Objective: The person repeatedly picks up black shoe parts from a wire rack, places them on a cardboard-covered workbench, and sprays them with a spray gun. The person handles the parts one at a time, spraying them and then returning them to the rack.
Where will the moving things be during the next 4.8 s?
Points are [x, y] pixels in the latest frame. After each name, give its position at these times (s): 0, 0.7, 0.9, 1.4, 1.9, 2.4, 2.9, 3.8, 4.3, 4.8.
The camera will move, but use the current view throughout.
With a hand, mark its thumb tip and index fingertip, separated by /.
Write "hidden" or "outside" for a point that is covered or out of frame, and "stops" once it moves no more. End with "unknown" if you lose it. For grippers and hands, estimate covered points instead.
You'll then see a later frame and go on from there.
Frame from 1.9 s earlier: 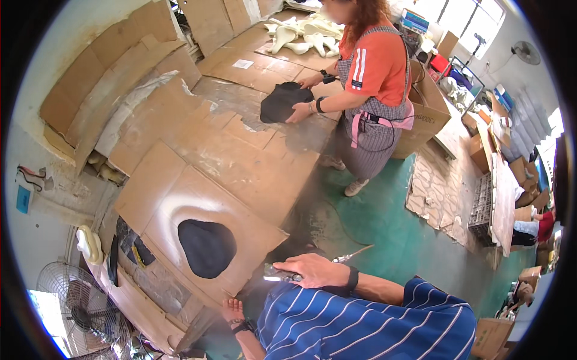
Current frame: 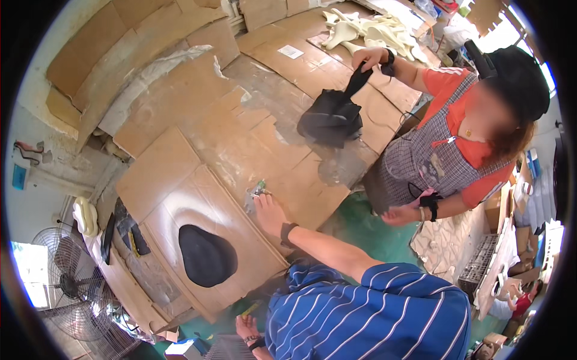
thin stack of black pear-shaped pieces: hidden hidden hidden hidden hidden [283, 173] [283, 173] [283, 173] [283, 173] [291, 164]
left hand: [237, 317]/[239, 316] [228, 306]/[230, 306] [228, 305]/[231, 305] [230, 305]/[233, 305] [235, 302]/[237, 299] [233, 286]/[229, 286] [223, 262]/[217, 261] [205, 267]/[203, 266] [219, 265]/[209, 261] [213, 267]/[204, 264]
right hand: [263, 214]/[259, 197] [287, 230]/[283, 215] [285, 232]/[283, 217] [286, 233]/[284, 217] [292, 230]/[288, 215] [291, 234]/[286, 218] [299, 241]/[296, 226] [304, 238]/[304, 224] [318, 194]/[321, 184] [314, 170]/[323, 165]

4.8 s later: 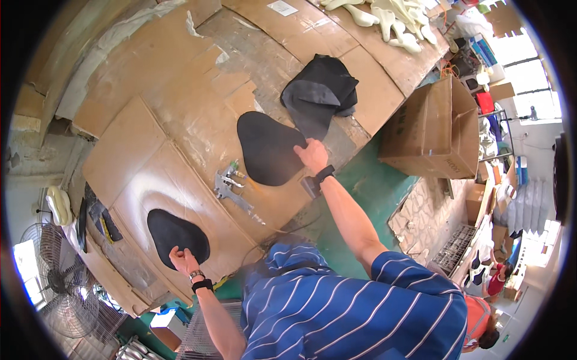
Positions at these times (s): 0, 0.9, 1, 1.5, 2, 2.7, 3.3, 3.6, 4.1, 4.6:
thin stack of black pear-shaped pieces: [270, 149] [215, 155] [209, 192] [153, 284] [126, 339] [156, 348] [148, 350] [154, 348] [165, 344] [132, 338]
left hand: [186, 250]/[177, 247] [207, 184]/[224, 175] [200, 194]/[215, 180] [170, 260]/[170, 237] [154, 278]/[151, 260] [201, 292]/[207, 278] [175, 307]/[177, 294] [177, 307]/[177, 297] [188, 314]/[187, 307] [139, 309]/[136, 297]
right hand: [297, 148]/[308, 142] [243, 180]/[240, 173] [231, 219]/[227, 214] [226, 292]/[208, 287] [199, 315]/[186, 311] [209, 298]/[215, 295] [194, 293]/[195, 288] [188, 292]/[187, 286] [201, 291]/[200, 286] [155, 288]/[153, 281]

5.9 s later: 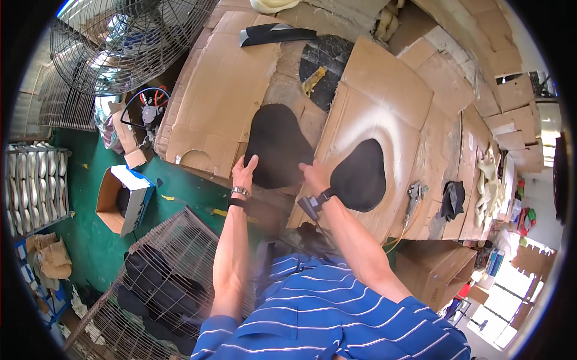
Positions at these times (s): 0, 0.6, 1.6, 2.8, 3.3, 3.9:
thin stack of black pear-shaped pieces: [278, 148] [292, 178] [373, 212] [430, 195] stops
left hand: [256, 156]/[254, 152] [262, 184]/[264, 177] [339, 195]/[341, 186] [400, 202]/[393, 195] [381, 203]/[374, 197] [378, 204]/[371, 198]
right hand: [302, 163]/[302, 163] [322, 183]/[322, 178] [383, 219]/[383, 224] [427, 208]/[424, 210] [445, 205]/[447, 207] [452, 206]/[456, 214]

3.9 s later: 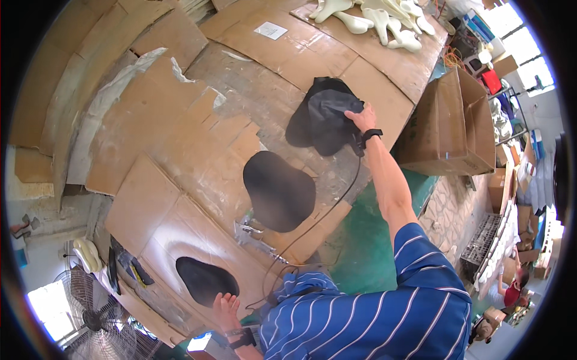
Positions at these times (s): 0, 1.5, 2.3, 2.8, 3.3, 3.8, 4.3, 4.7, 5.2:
crumpled pile of black fabric pieces: [325, 117] [296, 84] [292, 133] stops
left hand: [221, 300]/[220, 294] [214, 294]/[212, 288] [224, 303]/[222, 296] [242, 296]/[229, 287] [239, 293]/[228, 283] [232, 292]/[223, 285] [220, 298]/[208, 298] [215, 296]/[207, 302] [217, 304]/[210, 307]
right hand: [349, 112]/[368, 105] [312, 88]/[309, 86] [308, 145]/[316, 152] [310, 195]/[317, 179] [271, 244]/[266, 230] [275, 232]/[267, 222] [272, 234]/[265, 226] [269, 236]/[264, 228] [266, 237]/[262, 230]

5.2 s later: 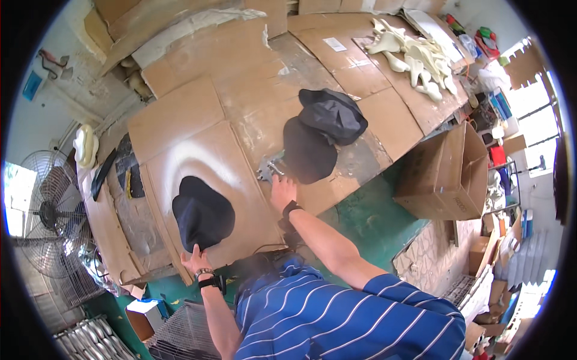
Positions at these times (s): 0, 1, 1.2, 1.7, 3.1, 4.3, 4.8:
black pear-shaped fabric piece: [202, 217] [195, 312] [194, 333] outside outside outside outside
left hand: [195, 246]/[183, 250] [198, 318]/[184, 323] [196, 339]/[182, 343] outside outside outside outside
right hand: [276, 189]/[275, 181] [283, 179]/[282, 164] [287, 180]/[284, 163] [233, 272]/[229, 260] outside [249, 329]/[241, 324] [257, 326]/[249, 323]

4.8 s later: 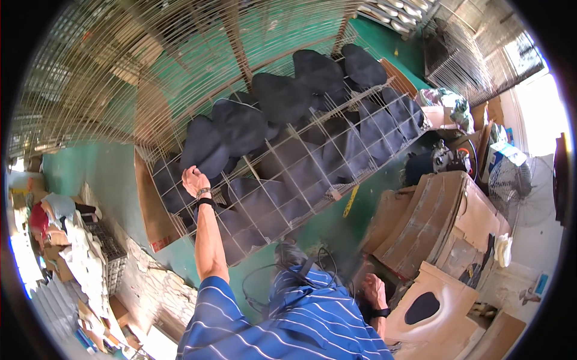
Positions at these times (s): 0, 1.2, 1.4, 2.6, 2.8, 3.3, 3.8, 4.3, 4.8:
black pear-shaped fabric piece: [205, 148] [237, 130] hidden hidden hidden hidden hidden hidden hidden
black pear-shaped fabric piece: hidden hidden hidden outside outside [418, 328] [428, 322] [396, 304] [435, 319]
left hand: [194, 172]/[193, 168] [223, 144]/[209, 138] [285, 143]/[270, 130] [414, 285]/[416, 278] [427, 313]/[425, 307] [422, 321]/[424, 317] [437, 315]/[438, 309] [404, 289]/[401, 286] [445, 307]/[444, 305]
right hand: [364, 283]/[367, 275] [351, 295]/[354, 290] [351, 302]/[353, 298] outside outside [415, 335]/[414, 335] [418, 337]/[418, 328] [394, 319]/[392, 316] [427, 333]/[426, 329]

